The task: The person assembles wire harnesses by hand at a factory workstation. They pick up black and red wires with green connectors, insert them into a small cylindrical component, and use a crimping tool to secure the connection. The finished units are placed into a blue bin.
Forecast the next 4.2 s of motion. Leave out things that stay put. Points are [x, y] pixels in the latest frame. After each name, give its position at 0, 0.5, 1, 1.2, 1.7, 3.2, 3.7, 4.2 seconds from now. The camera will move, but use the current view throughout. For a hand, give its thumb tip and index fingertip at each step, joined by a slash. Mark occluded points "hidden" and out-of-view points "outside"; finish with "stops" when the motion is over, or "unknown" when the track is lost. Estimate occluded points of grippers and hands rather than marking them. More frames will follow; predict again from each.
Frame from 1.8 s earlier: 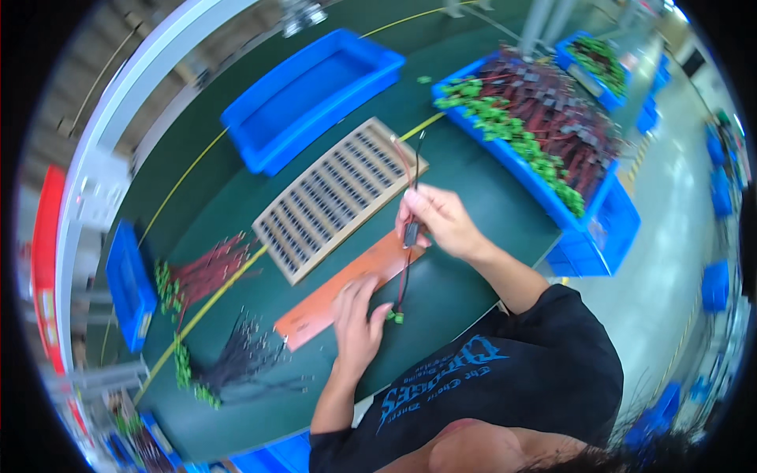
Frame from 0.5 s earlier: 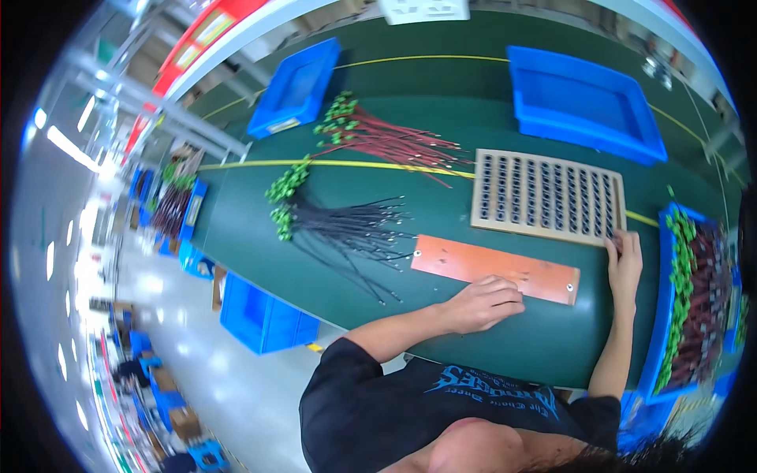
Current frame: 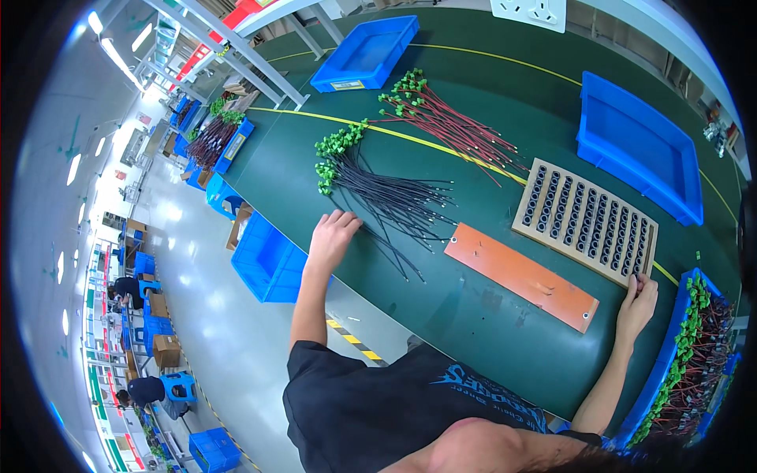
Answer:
black wire with green connector: [364, 232] [367, 208] [402, 140] [433, 134] [409, 120] [521, 279] [530, 282] [535, 287]
red wire with green connector: hidden hidden [441, 133] [447, 132] [426, 120] [531, 285] [537, 288] [541, 291]
left hand: [353, 233]/[358, 223] [354, 202]/[360, 193] [408, 140]/[412, 135] [439, 132]/[442, 130] [408, 113]/[417, 105] [515, 282]/[514, 284] [526, 286]/[525, 291] [532, 292]/[532, 296]
right hand: [635, 278]/[639, 277] [634, 277]/[639, 279] [632, 277]/[639, 278] [633, 276]/[638, 277] [630, 276]/[639, 275] [584, 291]/[575, 273] [589, 294]/[581, 276] [576, 293]/[562, 279]

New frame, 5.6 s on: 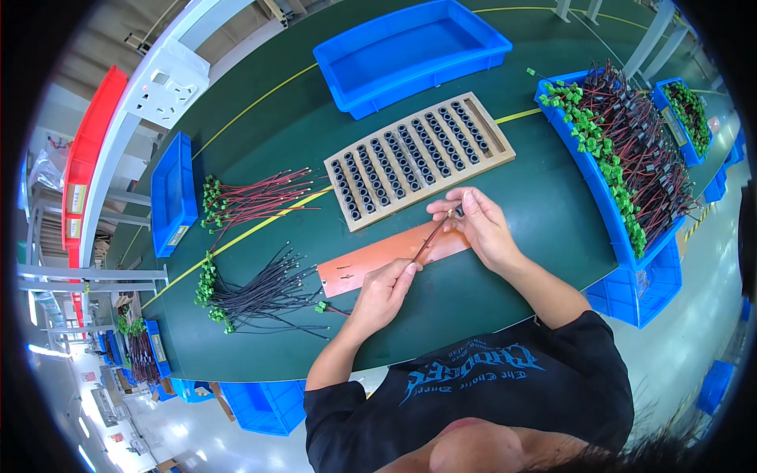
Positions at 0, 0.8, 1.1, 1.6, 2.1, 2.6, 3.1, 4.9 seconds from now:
black wire with green connector: [415, 259] [417, 258] [415, 258] [407, 253] [417, 247] [427, 243] stops
red wire with green connector: [418, 259] [421, 258] [417, 259] [407, 256] [421, 250] [431, 246] stops
small black cylindrical ferrite core: [459, 212] [444, 233] [442, 237] [471, 210] [394, 259] [406, 254] stops
left hand: [413, 268]/[417, 268] [415, 269]/[418, 268] [412, 270]/[417, 264] [364, 286]/[365, 285] [344, 306]/[341, 285] [337, 279]/[335, 267] [340, 272]/[337, 260] [354, 282]/[343, 260]
right hand: [468, 193]/[446, 197] [444, 225]/[424, 210] [447, 229]/[421, 211] [479, 197]/[449, 195] [395, 247]/[384, 258] [408, 241]/[399, 252] [410, 245]/[400, 255] [406, 250]/[400, 253]

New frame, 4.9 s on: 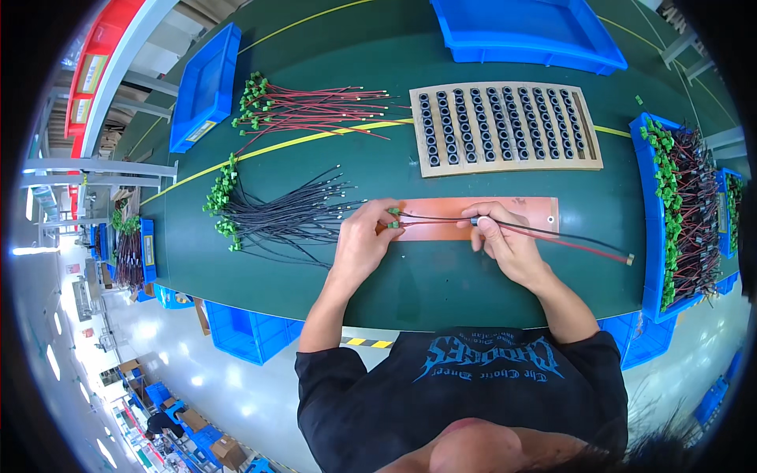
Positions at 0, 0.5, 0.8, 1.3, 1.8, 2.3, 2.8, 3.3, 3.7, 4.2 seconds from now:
black wire with green connector: [497, 221] [498, 207] [485, 203] [471, 196] [469, 198] [473, 192] [479, 183] [478, 184] [488, 204] [493, 205]
red wire with green connector: [499, 225] [498, 208] [486, 204] [469, 193] [467, 194] [472, 187] [481, 179] [480, 180] [490, 207] [495, 209]
small black cylindrical ferrite core: [475, 220] [476, 211] [476, 208] [478, 206] [479, 204] [481, 202] [490, 195] stops
left hand: [402, 231]/[397, 204] [399, 227]/[395, 205] [464, 249]/[476, 227] [437, 200]/[448, 174] [422, 198]/[429, 176] [447, 185]/[449, 177] [458, 187]/[457, 179] [458, 190]/[455, 182] [465, 216]/[467, 213] [468, 211]/[470, 209]
right hand: [478, 217]/[467, 218] [483, 202]/[470, 206] [479, 205]/[480, 203] [477, 199]/[479, 202] [476, 200]/[478, 201] [479, 199]/[480, 194] [495, 189]/[490, 186] [496, 189]/[490, 187] [498, 188]/[503, 186] [499, 193]/[506, 190]

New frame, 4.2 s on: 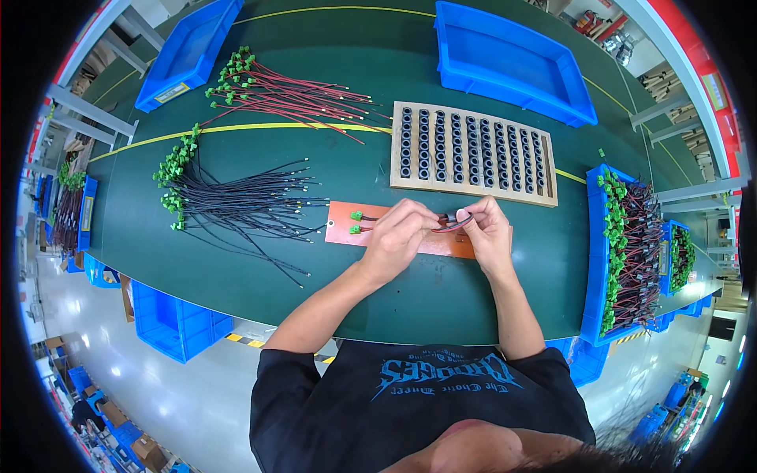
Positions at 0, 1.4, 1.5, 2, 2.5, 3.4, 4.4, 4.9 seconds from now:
black wire with green connector: [452, 225] [440, 228] [440, 229] [463, 228] [460, 236] [451, 242] [441, 246] [442, 240]
red wire with green connector: [453, 228] [440, 231] [440, 233] [463, 229] [460, 237] [453, 243] [443, 245] [444, 240]
small black cylindrical ferrite core: [451, 219] [440, 224] [440, 225] [440, 222] hidden hidden [441, 242] [440, 238]
left hand: [428, 226]/[432, 224] [425, 227]/[425, 227] [427, 228]/[425, 227] [453, 236]/[458, 223] [453, 238]/[452, 239] [448, 238]/[449, 239] [447, 226]/[449, 229] [438, 259]/[433, 247]
right hand: [458, 215]/[465, 213] [457, 226]/[454, 218] [459, 224]/[455, 219] [492, 226]/[489, 217] [482, 225]/[476, 225] [477, 221]/[469, 225] [469, 227]/[474, 238] [476, 227]/[484, 238]

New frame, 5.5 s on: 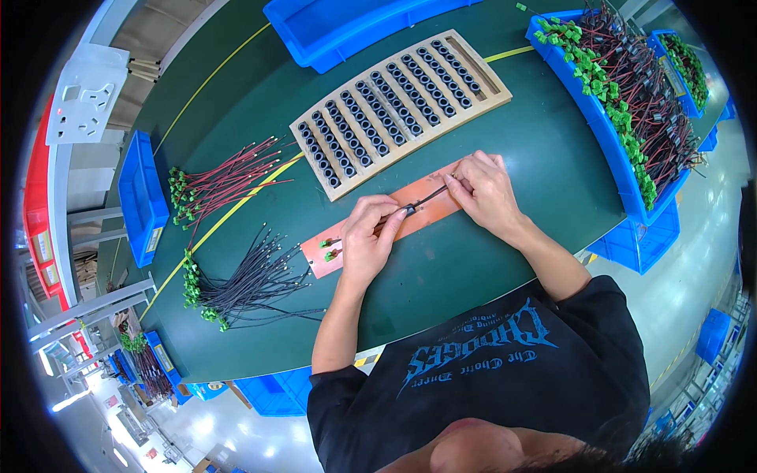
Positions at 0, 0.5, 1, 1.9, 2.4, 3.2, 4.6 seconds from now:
left hand: [401, 214]/[397, 210] [396, 221]/[398, 214] [398, 222]/[405, 201] [396, 219]/[400, 205] [401, 218]/[405, 211] [414, 218]/[405, 209] [455, 191]/[445, 200]

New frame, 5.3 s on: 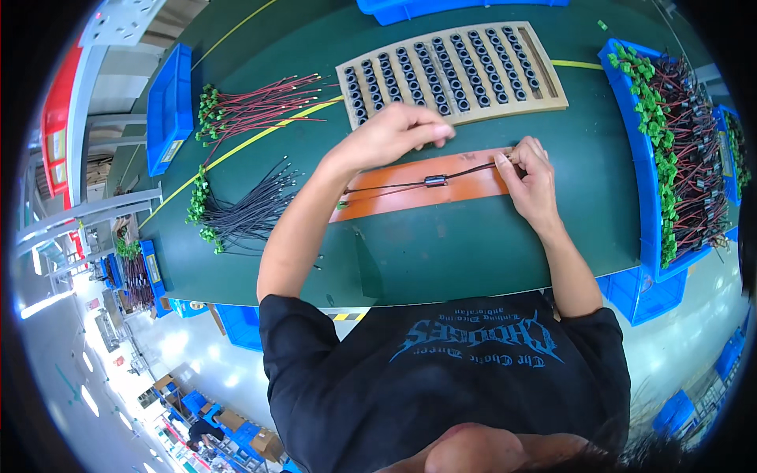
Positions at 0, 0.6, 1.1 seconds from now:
black wire with green connector: [435, 181] [422, 161] [442, 160]
red wire with green connector: [435, 183] [424, 163] [443, 162]
small black cylindrical ferrite core: [435, 181] [416, 167] [437, 167]
left hand: [450, 138]/[451, 139] [413, 172]/[441, 149] [433, 163]/[453, 153]
right hand: [497, 157]/[510, 167] [474, 48]/[475, 67] [416, 58]/[431, 72]

